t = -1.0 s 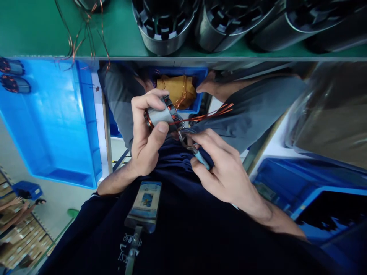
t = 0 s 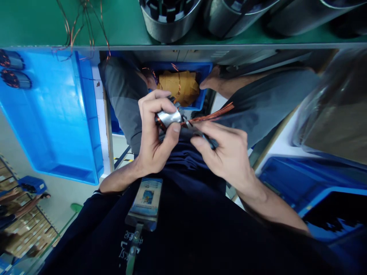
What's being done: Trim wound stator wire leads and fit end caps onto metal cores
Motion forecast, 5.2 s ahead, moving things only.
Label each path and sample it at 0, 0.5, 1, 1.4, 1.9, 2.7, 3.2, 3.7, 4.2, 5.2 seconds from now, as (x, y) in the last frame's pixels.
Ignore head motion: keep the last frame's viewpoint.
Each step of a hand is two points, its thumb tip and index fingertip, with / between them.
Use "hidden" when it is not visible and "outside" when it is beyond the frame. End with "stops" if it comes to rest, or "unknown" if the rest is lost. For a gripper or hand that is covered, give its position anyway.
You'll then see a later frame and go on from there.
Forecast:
copper-wound stator: (169, 117) (161, 103) (173, 113) (175, 126) (175, 127) (170, 123) (172, 125) (175, 128) (175, 126) (179, 132)
blue-handled wire cutters: (198, 132) (177, 109) (199, 108) (218, 128) (264, 121) (210, 143) (212, 138) (211, 142) (208, 134) (207, 136)
left hand: (178, 126)/(173, 109) (161, 97)/(159, 93) (175, 149)/(145, 88) (171, 133)/(182, 106) (179, 139)/(188, 110) (177, 142)/(177, 104) (170, 138)/(169, 111) (176, 140)/(177, 115) (175, 118)/(169, 113) (175, 124)/(177, 126)
right hand: (188, 135)/(181, 131) (172, 97)/(173, 113) (174, 127)/(176, 123) (175, 149)/(183, 130) (202, 123)/(203, 129) (199, 141)/(185, 119) (203, 138)/(186, 115) (197, 139)/(188, 117) (197, 133)/(184, 119) (199, 139)/(182, 110)

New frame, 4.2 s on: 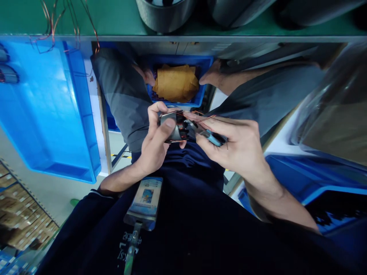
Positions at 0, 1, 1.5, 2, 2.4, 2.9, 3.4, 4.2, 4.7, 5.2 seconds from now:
copper-wound stator: (173, 127) (177, 135) (173, 131) (171, 125) (157, 147) (90, 140) (17, 104) (8, 92) stops
copper-wound stator: outside outside outside outside outside outside outside outside (98, 140) (172, 141)
blue-handled wire cutters: (208, 135) (206, 139) (199, 129) (225, 126) (200, 163) (164, 158) (165, 156) (166, 160) (219, 147) (321, 145)
left hand: (173, 118)/(166, 112) (173, 126)/(175, 128) (170, 120)/(168, 124) (187, 152)/(147, 117) (174, 202)/(126, 130) (104, 151)/(73, 129) (27, 109)/(10, 96) unknown
right hand: (195, 133)/(182, 119) (198, 140)/(181, 111) (191, 130)/(174, 112) (168, 151)/(182, 120) (163, 173)/(175, 165) (141, 171)/(131, 149) (147, 158)/(144, 154) (159, 165)/(143, 151) (199, 143)/(190, 151) (194, 133)/(194, 136)

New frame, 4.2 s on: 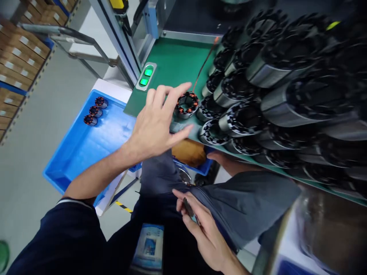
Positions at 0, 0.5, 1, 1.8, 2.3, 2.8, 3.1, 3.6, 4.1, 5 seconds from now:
copper-wound stator: (186, 105) (190, 178) (207, 194) (204, 173) (209, 176) (200, 168) (183, 158) (195, 169) (203, 185) (202, 187)
blue-handled wire cutters: (190, 210) (233, 216) (283, 219) (219, 206) (222, 208) (208, 179) (193, 164) (206, 170) (232, 202) (231, 217)
left hand: (196, 128)/(191, 90) (185, 187)/(194, 159) (212, 214)/(217, 189) (207, 179)/(200, 169) (218, 203)/(207, 175) (207, 179)/(202, 167) (188, 158)/(183, 154) (199, 181)/(201, 170) (203, 188)/(207, 173) (204, 200)/(207, 176)
right hand: (183, 212)/(172, 194) (218, 205)/(208, 211) (224, 194)/(222, 196) (213, 206)/(211, 204) (214, 206)/(211, 206) (209, 182)/(202, 194) (193, 161)/(188, 176) (196, 174)/(192, 176) (201, 202)/(209, 196) (221, 213)/(213, 188)

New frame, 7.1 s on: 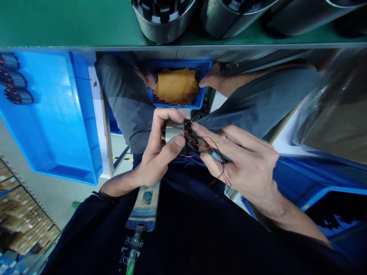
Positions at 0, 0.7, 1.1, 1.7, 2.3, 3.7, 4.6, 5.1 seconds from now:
copper-wound stator: (177, 137) (171, 118) (177, 122) (178, 129) (166, 127) (27, 124) (24, 114) (24, 114)
blue-handled wire cutters: (211, 152) (202, 126) (208, 139) (204, 137) (193, 127) (175, 119) (69, 131) (69, 131)
left hand: (184, 146)/(182, 125) (170, 99)/(166, 109) (183, 107)/(174, 115) (178, 118)/(176, 121) (169, 110)/(163, 115) (44, 127)/(34, 116) unknown
right hand: (200, 147)/(189, 128) (198, 129)/(185, 106) (198, 132)/(189, 105) (198, 133)/(185, 100) (190, 126)/(174, 106) (159, 126)/(164, 117) (83, 162)/(73, 156) unknown

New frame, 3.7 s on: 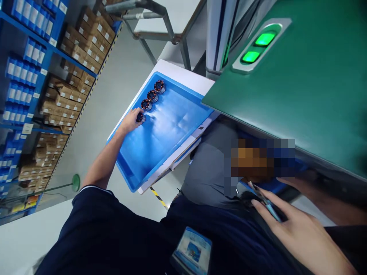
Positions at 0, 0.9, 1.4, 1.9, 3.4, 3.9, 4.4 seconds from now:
blue-handled wire cutters: (267, 204) (158, 137) stops
right hand: (250, 199)/(249, 189) (155, 169)/(152, 159) unknown

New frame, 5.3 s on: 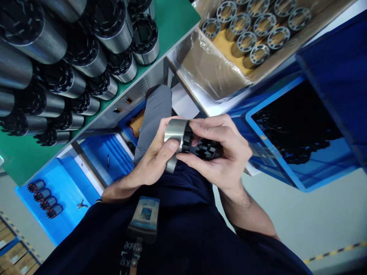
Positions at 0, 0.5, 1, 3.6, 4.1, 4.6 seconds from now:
pair of metal stator cores: (174, 144) (158, 130) (149, 130) hidden (180, 159) (181, 158)
pair of black plastic end caps: (198, 145) (176, 138) (161, 133) hidden hidden hidden
left hand: (171, 137)/(184, 123) (136, 105)/(172, 119) (126, 105)/(159, 120) unknown
right hand: (173, 152)/(187, 124) (151, 162)/(165, 143) (159, 165)/(166, 140) (220, 139)/(219, 140) (248, 109)/(255, 107) (290, 118)/(297, 113)

